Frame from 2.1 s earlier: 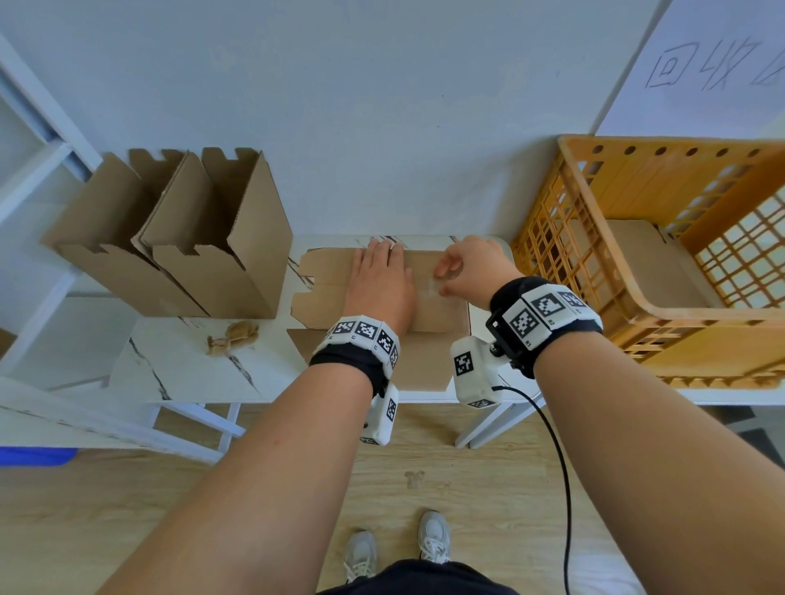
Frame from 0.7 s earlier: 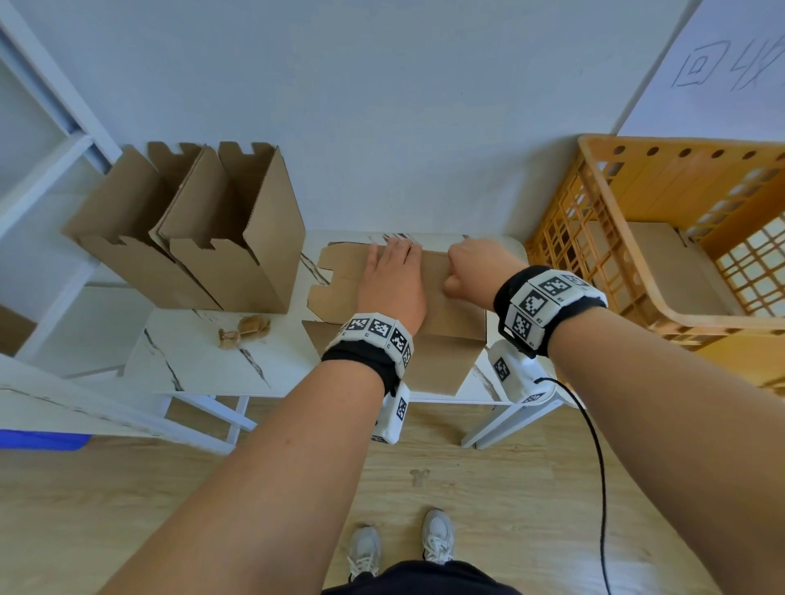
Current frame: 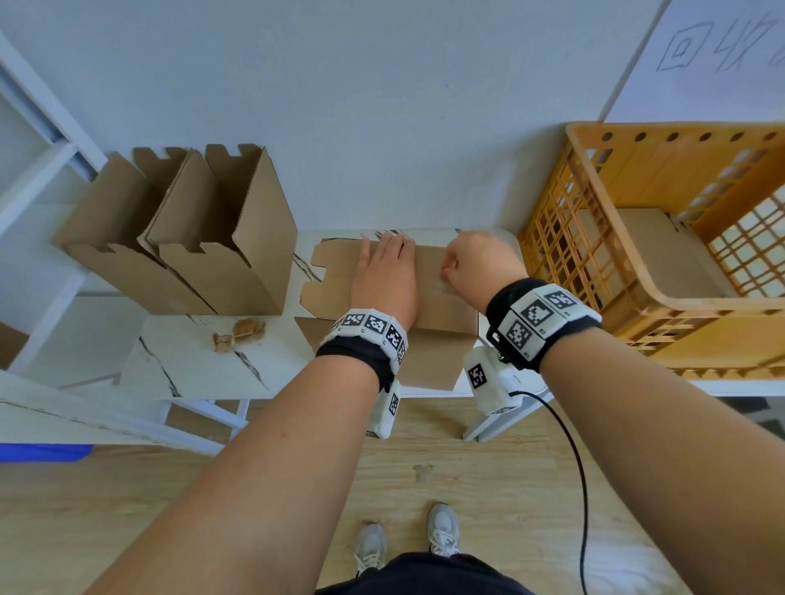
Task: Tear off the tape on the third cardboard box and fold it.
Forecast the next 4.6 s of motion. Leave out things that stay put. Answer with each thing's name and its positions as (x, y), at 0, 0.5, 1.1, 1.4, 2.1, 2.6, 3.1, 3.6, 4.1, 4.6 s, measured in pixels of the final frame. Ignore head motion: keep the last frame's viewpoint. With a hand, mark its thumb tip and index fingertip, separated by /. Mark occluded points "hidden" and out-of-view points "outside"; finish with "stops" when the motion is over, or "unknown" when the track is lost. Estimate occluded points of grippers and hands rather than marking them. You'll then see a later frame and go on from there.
right hand: (448, 259)/(446, 265) (475, 265)/(468, 271) (453, 274)/(469, 274) (446, 282)/(458, 282) (490, 263)/(480, 278) (475, 241)/(465, 271) (461, 276)/(454, 272) (462, 271)/(461, 270) (468, 267)/(457, 266) (458, 262)/(462, 272)

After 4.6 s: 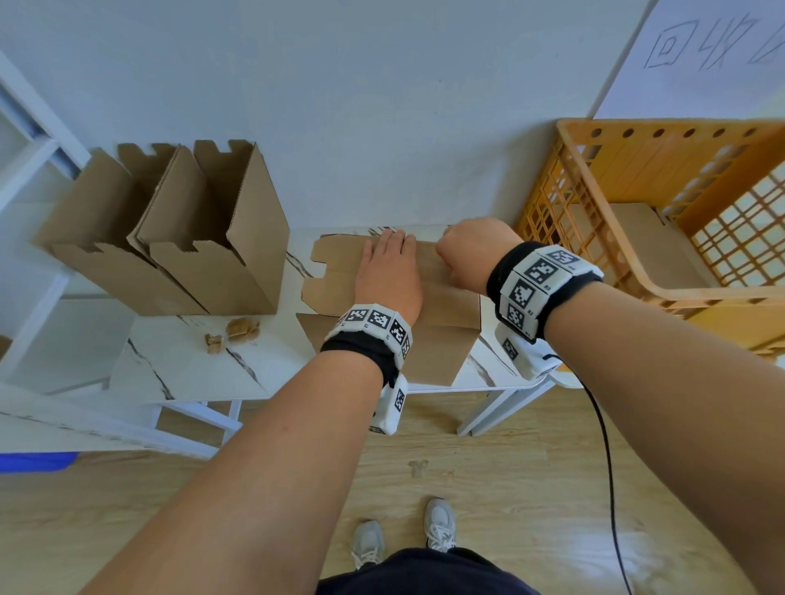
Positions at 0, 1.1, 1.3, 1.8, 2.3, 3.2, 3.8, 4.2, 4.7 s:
brown cardboard box: (395, 307) (398, 304) (399, 304) (397, 305) (398, 307) (397, 308) (399, 306) (410, 288) (391, 285)
strip of brown tape: hidden (470, 282) (472, 285) (479, 283) (493, 283) (497, 277) (489, 283) (475, 242) (447, 228)
left hand: (401, 263)/(410, 225) (404, 256)/(418, 224) (406, 258)/(419, 224) (405, 259)/(418, 228) (404, 263)/(417, 230) (406, 263)/(414, 227) (405, 261)/(415, 227) (398, 223)/(399, 202) (387, 224)/(385, 201)
right hand: (457, 258)/(461, 267) (467, 266)/(455, 267) (469, 263)/(461, 270) (492, 266)/(484, 272) (507, 262)/(504, 266) (510, 256)/(506, 254) (490, 280)/(486, 286) (481, 231)/(476, 234) (460, 218)/(455, 222)

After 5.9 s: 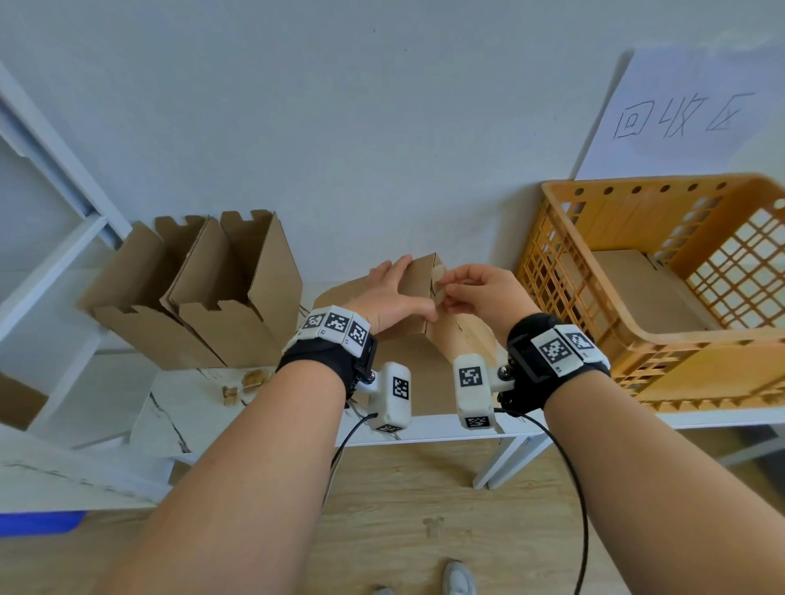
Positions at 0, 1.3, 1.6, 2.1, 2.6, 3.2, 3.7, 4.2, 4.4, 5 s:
brown cardboard box: (405, 334) (410, 339) (415, 340) (413, 340) (413, 340) (414, 338) (411, 336) (412, 345) (419, 354) (430, 354)
strip of brown tape: (439, 283) (447, 303) (451, 310) (443, 310) (442, 292) (437, 297) (444, 303) (416, 295) (414, 322) (454, 310)
left hand: (437, 318)/(412, 256) (441, 322)/(451, 264) (444, 325)/(456, 268) (425, 311)/(436, 263) (424, 273)/(441, 265) (430, 282)/(440, 265) (422, 296)/(429, 260) (379, 277)/(380, 263) (374, 317)/(376, 295) (374, 312)/(376, 292)
right hand: (449, 287)/(440, 286) (444, 298)/(448, 303) (447, 304)/(449, 310) (454, 308)/(450, 313) (460, 263)/(440, 286) (441, 301)/(442, 296) (458, 302)/(454, 304) (417, 279)/(418, 278) (418, 313)/(419, 313) (490, 297)/(478, 295)

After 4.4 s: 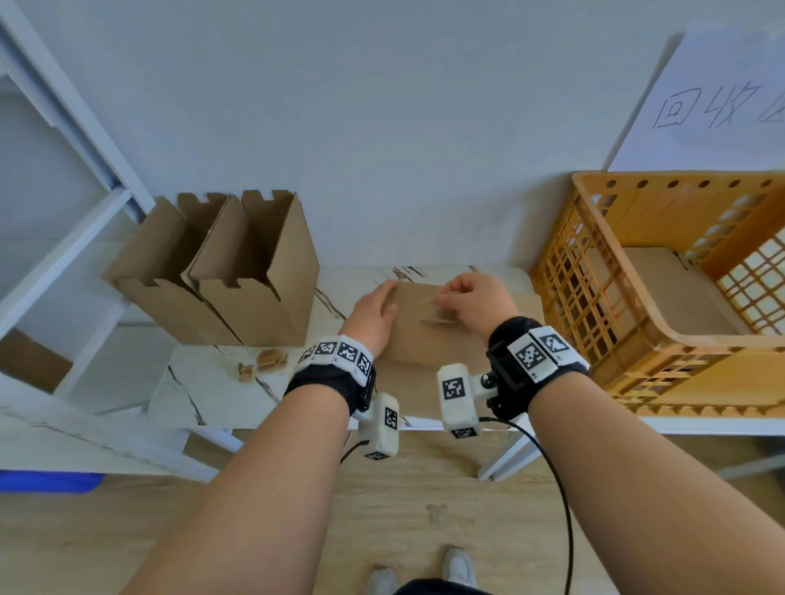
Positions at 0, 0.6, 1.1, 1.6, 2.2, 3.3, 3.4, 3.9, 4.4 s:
brown cardboard box: (435, 341) (447, 341) (458, 342) (453, 345) (451, 343) (436, 338) stops
strip of brown tape: (433, 309) (475, 299) (499, 309) (492, 308) (568, 319) (581, 321) (573, 325) (576, 319) (567, 311)
left hand: (393, 301)/(395, 280) (393, 297)/(395, 276) (445, 310)/(444, 285) (447, 314)/(456, 293) (442, 314)/(457, 293) (507, 321)/(484, 293) (506, 321)/(489, 292) (547, 345)/(514, 299) (546, 348)/(518, 303)
right hand: (438, 299)/(438, 300) (513, 287)/(501, 284) (558, 306)/(532, 283) (472, 302)/(502, 317) (615, 307)/(612, 279) (614, 313)/(596, 307) (609, 319)/(581, 317) (557, 329)/(572, 337) (565, 333)/(560, 322)

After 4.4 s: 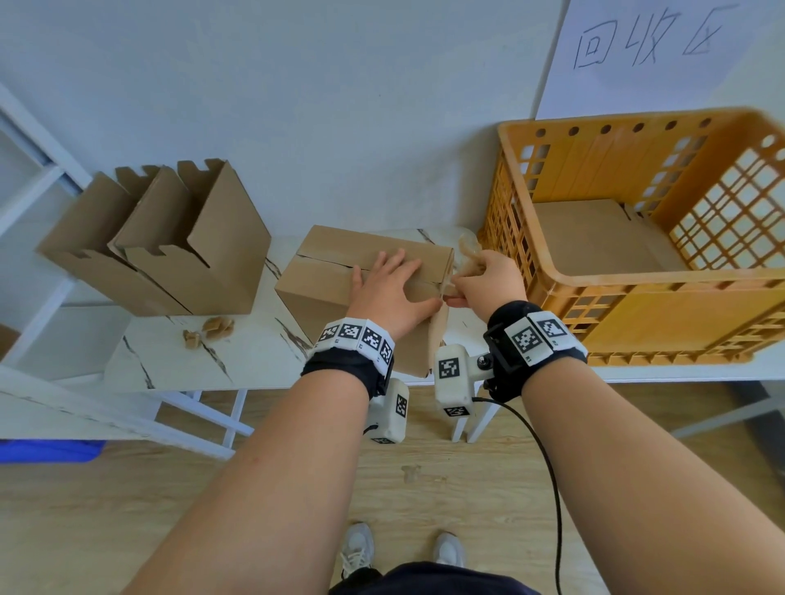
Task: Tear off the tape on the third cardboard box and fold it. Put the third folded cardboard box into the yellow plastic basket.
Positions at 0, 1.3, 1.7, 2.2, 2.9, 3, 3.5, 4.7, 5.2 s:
strip of brown tape: (464, 260) (469, 245) (432, 231) (303, 279) (173, 327) (177, 332) (207, 336) (188, 321) (193, 325)
left hand: (439, 297)/(420, 256) (415, 266)/(419, 247) (421, 240)/(421, 233) (301, 254)/(297, 245) (143, 331)/(143, 323) (148, 341)/(147, 333) (177, 331)/(190, 329) (132, 329)/(159, 323) (198, 276)/(224, 264)
right hand: (462, 282)/(458, 272) (474, 261)/(464, 262) (442, 241)/(440, 235) (312, 266)/(308, 271) (167, 340)/(166, 329) (164, 337)/(168, 328) (205, 321)/(204, 325) (205, 302)/(191, 310) (291, 232)/(274, 230)

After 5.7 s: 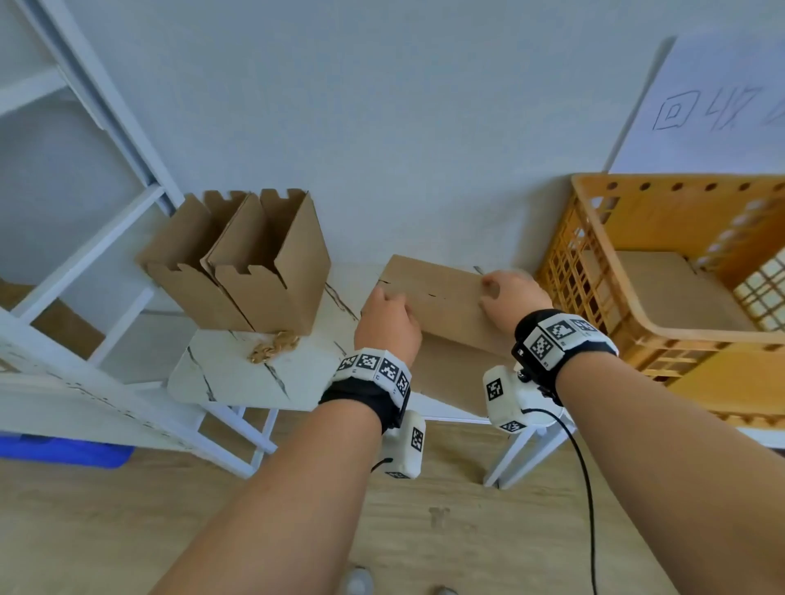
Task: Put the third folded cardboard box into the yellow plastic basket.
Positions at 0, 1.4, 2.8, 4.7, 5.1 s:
brown cardboard box: (444, 325) (429, 320) (402, 314) (414, 314) (437, 344)
left hand: (403, 311)/(404, 311) (407, 316)/(401, 295) (381, 310)/(358, 312) (336, 305)/(338, 307) (351, 356)/(316, 328)
right hand: (486, 295)/(484, 280) (451, 318)/(460, 326) (492, 291)/(475, 275) (492, 350)/(495, 361) (507, 369)/(517, 374)

